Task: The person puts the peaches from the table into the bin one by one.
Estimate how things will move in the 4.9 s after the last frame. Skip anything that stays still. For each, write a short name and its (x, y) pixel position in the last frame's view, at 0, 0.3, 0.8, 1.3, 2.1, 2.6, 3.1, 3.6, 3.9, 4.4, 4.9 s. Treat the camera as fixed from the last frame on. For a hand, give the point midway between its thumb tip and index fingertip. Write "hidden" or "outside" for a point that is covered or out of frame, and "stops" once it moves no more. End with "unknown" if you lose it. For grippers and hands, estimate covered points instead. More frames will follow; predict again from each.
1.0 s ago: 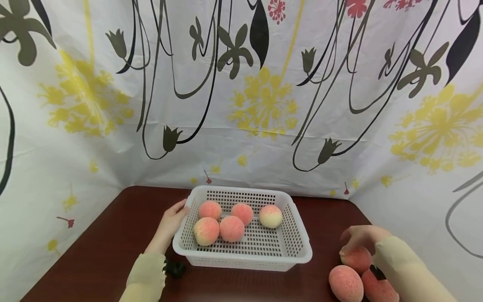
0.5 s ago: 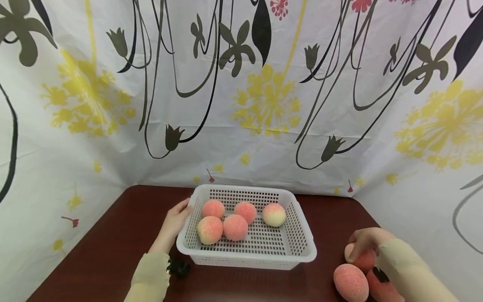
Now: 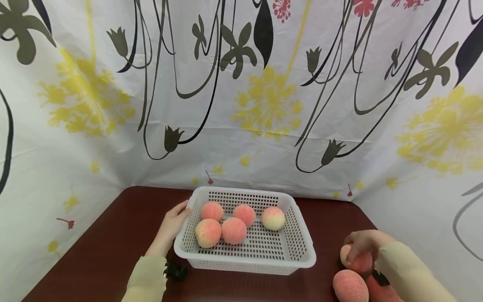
pink peach: (356, 258) (351, 250) (342, 238) (345, 235) (343, 229) (339, 226) (335, 222) (326, 219) (314, 214) (296, 211) (283, 215)
right hand: (353, 259) (347, 249) (337, 237) (337, 233) (336, 224) (333, 222) (329, 218) (320, 217) (308, 212) (289, 208) (281, 215)

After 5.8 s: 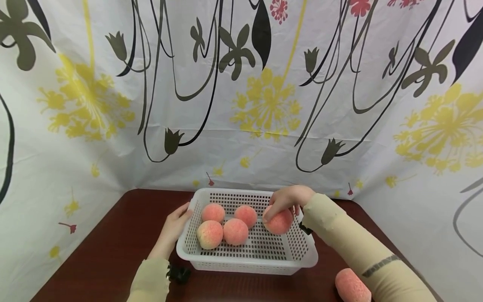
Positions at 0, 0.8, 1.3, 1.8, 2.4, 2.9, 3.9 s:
pink peach: (278, 220) (268, 225) (244, 231) (233, 239) (232, 245) (229, 245) (225, 246)
right hand: (272, 219) (264, 224) (240, 229) (228, 235) (224, 245) (225, 246) (230, 249)

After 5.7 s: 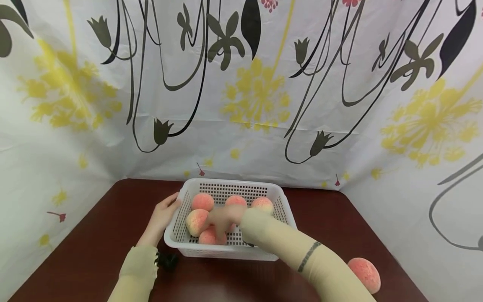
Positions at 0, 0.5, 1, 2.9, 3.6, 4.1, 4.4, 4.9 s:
pink peach: (364, 275) (364, 275) hidden hidden (367, 269) (358, 252) (351, 244) (334, 230)
right hand: (215, 239) (215, 237) (247, 211) unknown

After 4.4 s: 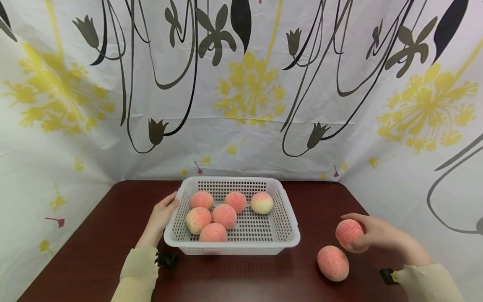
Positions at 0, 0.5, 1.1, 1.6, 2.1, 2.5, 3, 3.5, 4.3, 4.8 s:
pink peach: (351, 235) (333, 222) (308, 209) (288, 207) (266, 206) (261, 211) (255, 220) (249, 228) (243, 234) (244, 235)
right hand: (348, 230) (332, 222) (308, 211) (288, 209) (267, 208) (262, 213) (256, 221) (250, 229) (247, 236) (245, 230)

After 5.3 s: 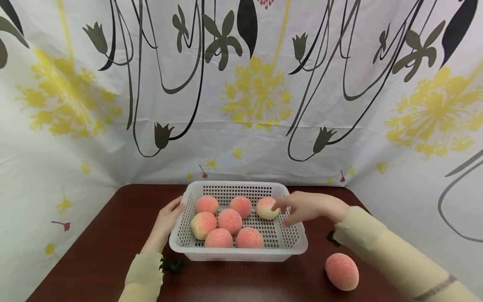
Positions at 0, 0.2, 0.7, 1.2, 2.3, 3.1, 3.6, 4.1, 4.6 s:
pink peach: (342, 272) (342, 272) (342, 272) (342, 272) (340, 271) (337, 240) (319, 206) (283, 211) (275, 224)
right hand: (282, 221) (303, 225) (333, 261) (335, 275) (337, 279) (333, 245) (314, 205) (281, 217) (276, 232)

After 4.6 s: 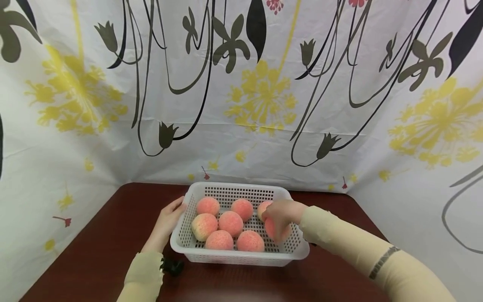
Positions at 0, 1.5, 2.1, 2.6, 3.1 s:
pink peach: (277, 228) (276, 242) stops
right hand: (278, 236) (277, 247) (277, 246) (277, 241) unknown

